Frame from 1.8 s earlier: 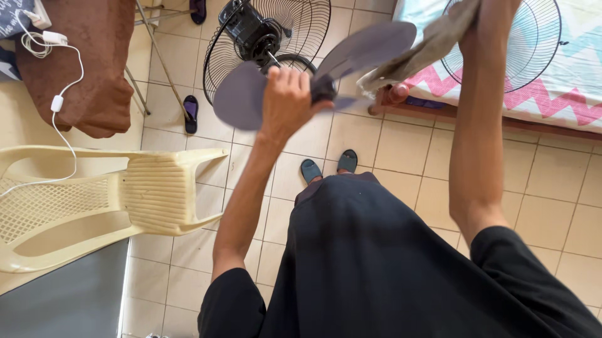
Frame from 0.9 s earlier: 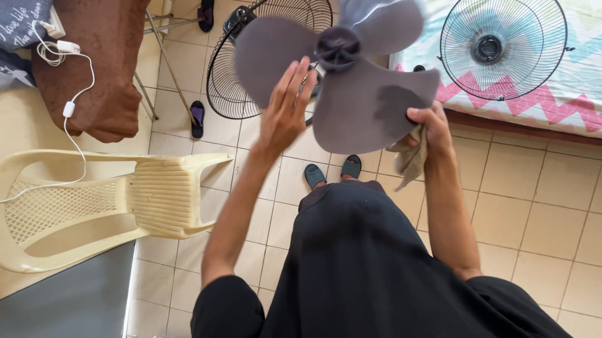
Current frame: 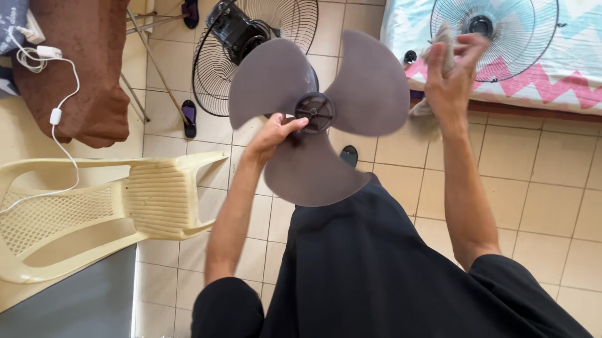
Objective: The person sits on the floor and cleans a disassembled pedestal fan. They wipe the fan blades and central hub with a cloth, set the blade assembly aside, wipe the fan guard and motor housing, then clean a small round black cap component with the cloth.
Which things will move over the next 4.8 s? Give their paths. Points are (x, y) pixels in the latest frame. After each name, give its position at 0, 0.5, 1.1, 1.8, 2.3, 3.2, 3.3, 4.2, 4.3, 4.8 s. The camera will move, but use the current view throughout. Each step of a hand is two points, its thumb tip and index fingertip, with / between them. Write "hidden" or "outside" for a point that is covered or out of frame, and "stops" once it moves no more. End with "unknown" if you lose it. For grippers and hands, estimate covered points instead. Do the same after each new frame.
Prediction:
grey three-blade fan propeller: (315, 112) (311, 117) (324, 118) (331, 120) (317, 112) (327, 112) (328, 115) (332, 118) (328, 119) (321, 118)
beige cleaning cloth: (438, 66) (353, 54) (329, 85) (368, 62) (359, 65) (353, 78) (342, 88) (362, 46) (356, 61) (353, 86)
left hand: (304, 122)/(302, 121) (303, 134)/(306, 106) (310, 137)/(326, 123) (318, 139)/(333, 97) (302, 131)/(321, 95) (313, 128)/(323, 111) (317, 126)/(325, 113) (319, 130)/(328, 115) (316, 131)/(326, 116) (305, 130)/(313, 109)
right hand: (435, 47)/(449, 46) (360, 91)/(353, 52) (356, 99)/(321, 81) (377, 25)/(368, 15) (347, 104)/(356, 59) (363, 87)/(340, 60) (363, 92)/(335, 74) (368, 57)/(354, 34) (364, 58)/(353, 35) (356, 98)/(337, 78)

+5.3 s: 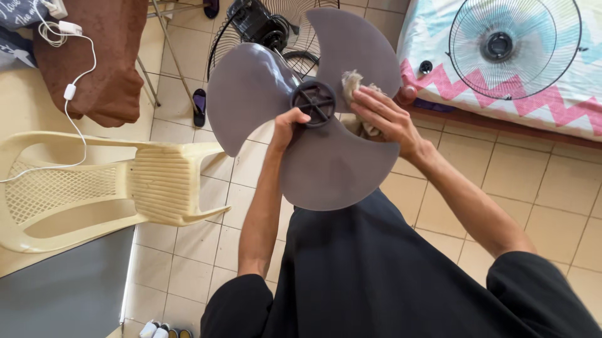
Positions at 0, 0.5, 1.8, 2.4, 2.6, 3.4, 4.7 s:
grey three-blade fan propeller: (313, 102) (326, 111) (302, 75) (287, 72) (296, 69) (334, 66) (325, 109)
beige cleaning cloth: (357, 101) (343, 83) (332, 91) (337, 107) (358, 85) (345, 106) (360, 82)
left hand: (304, 117)/(311, 120) (316, 124)/(321, 125) (319, 88)/(295, 59) (308, 86)/(284, 50) (313, 89)/(295, 54) (325, 62)/(317, 81) (339, 128)/(312, 48)
right hand: (374, 112)/(362, 94) (367, 93)/(345, 76) (335, 118)/(335, 81) (352, 124)/(345, 96) (364, 106)/(358, 74) (336, 107)/(348, 95) (373, 113)/(344, 90)

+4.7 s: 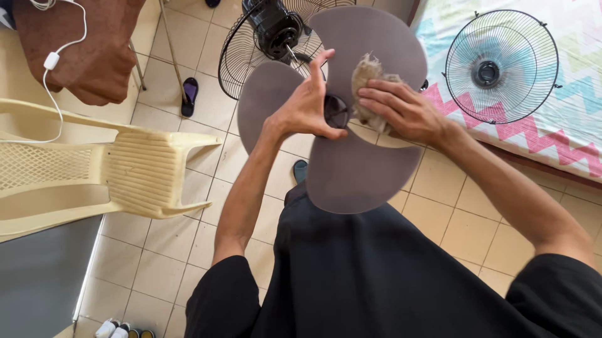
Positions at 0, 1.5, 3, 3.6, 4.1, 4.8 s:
grey three-blade fan propeller: (333, 111) (346, 150) (319, 141) (345, 112) (371, 121) (363, 116)
beige cleaning cloth: (372, 89) (354, 83) (381, 86) (436, 112) (465, 90) (465, 82)
left hand: (345, 131)/(328, 49) (356, 170)/(365, 87) (329, 161)/(320, 78) (359, 111)/(329, 65) (382, 134)/(360, 84) (367, 117)/(372, 97)
right hand: (379, 120)/(357, 94) (368, 95)/(354, 74) (384, 98)/(382, 80) (458, 94)/(445, 92) (476, 86)/(477, 88) (371, 130)/(370, 126)

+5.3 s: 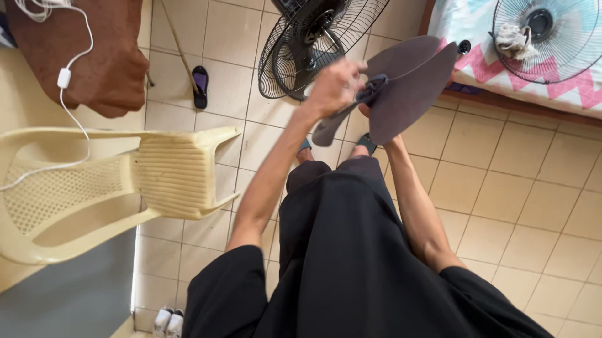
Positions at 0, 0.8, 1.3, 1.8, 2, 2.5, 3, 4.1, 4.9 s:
grey three-blade fan propeller: (378, 89) (354, 66) (352, 65) (335, 51) (338, 48) (334, 51) (340, 56) (360, 72) (369, 78)
black pedestal fan with rear guard: (312, 14) (316, 23) (315, 12) (306, 8) (307, 5) (306, 7) (308, 12) (316, 19) (321, 23)
left hand: (364, 84)/(367, 66) (300, 33)/(304, 3) (297, 33)/outside (311, 28)/outside (330, 51)/outside (316, 50)/outside (325, 53)/(308, 11) (312, 73)/(322, 21) (314, 74)/(324, 20)
right hand: (366, 92)/(379, 81) (320, 67)/(358, 45) (321, 58)/(370, 39) (321, 52)/(356, 21) (319, 47)/(358, 16) (321, 50)/(356, 16) (320, 54)/(360, 23) (334, 72)/(376, 49) (340, 83)/(346, 77)

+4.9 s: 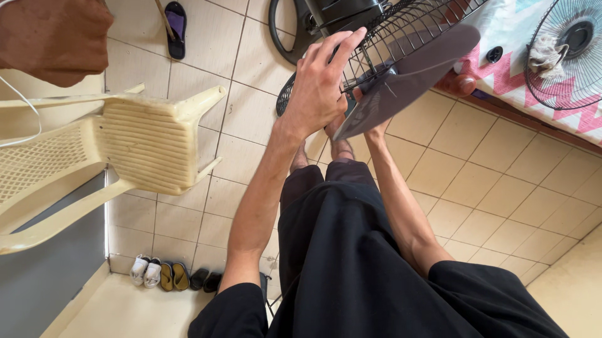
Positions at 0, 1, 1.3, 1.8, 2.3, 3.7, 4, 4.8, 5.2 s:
grey three-blade fan propeller: (388, 80) (370, 54) (367, 53) (371, 49) (375, 54) (382, 48) stops
beige cleaning cloth: (546, 56) (546, 56) (546, 56) (546, 56) (546, 56) (546, 56) (516, 80) (435, 145) (383, 136)
black pedestal fan with rear guard: (350, 15) (345, 8) (342, 7) (343, 32) (345, 37) (341, 2) stops
left hand: (333, 86)/(361, 30) (367, 81)/(358, 22) (350, 72)/(353, 20) (354, 59)/(357, 10) (359, 47)/(360, 4) (386, 122)/(376, 118) (429, 114)/(421, 114) (409, 144)/(414, 132) (363, 131)/(358, 124)
right hand: (356, 83)/(364, 78) (339, 57)/(400, 28) (379, 44)/(380, 31) (370, 32)/(374, 16) (357, 33)/(390, 9) (548, 64)/(563, 56) unknown

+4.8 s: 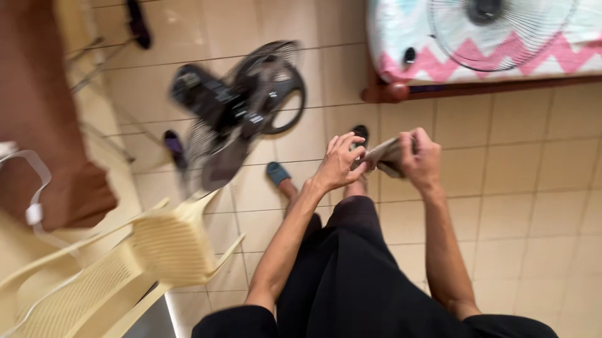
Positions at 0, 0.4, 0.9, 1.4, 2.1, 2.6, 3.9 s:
beige cleaning cloth: (386, 158) (326, 173) (328, 193) (343, 161) (276, 94) (263, 126) (279, 99)
left hand: (366, 165)/(364, 154) (306, 174)/(299, 170) (305, 156)/(300, 152) (302, 124)/(289, 118) (254, 97)/(261, 71) (242, 100)/(256, 65) (244, 101)/(258, 68)
right hand: (400, 132)/(401, 140) (353, 134)/(350, 153) (365, 200)/(355, 178) (365, 150)/(342, 130) (247, 76)/(233, 54) (233, 108)/(239, 78) (248, 96)/(255, 68)

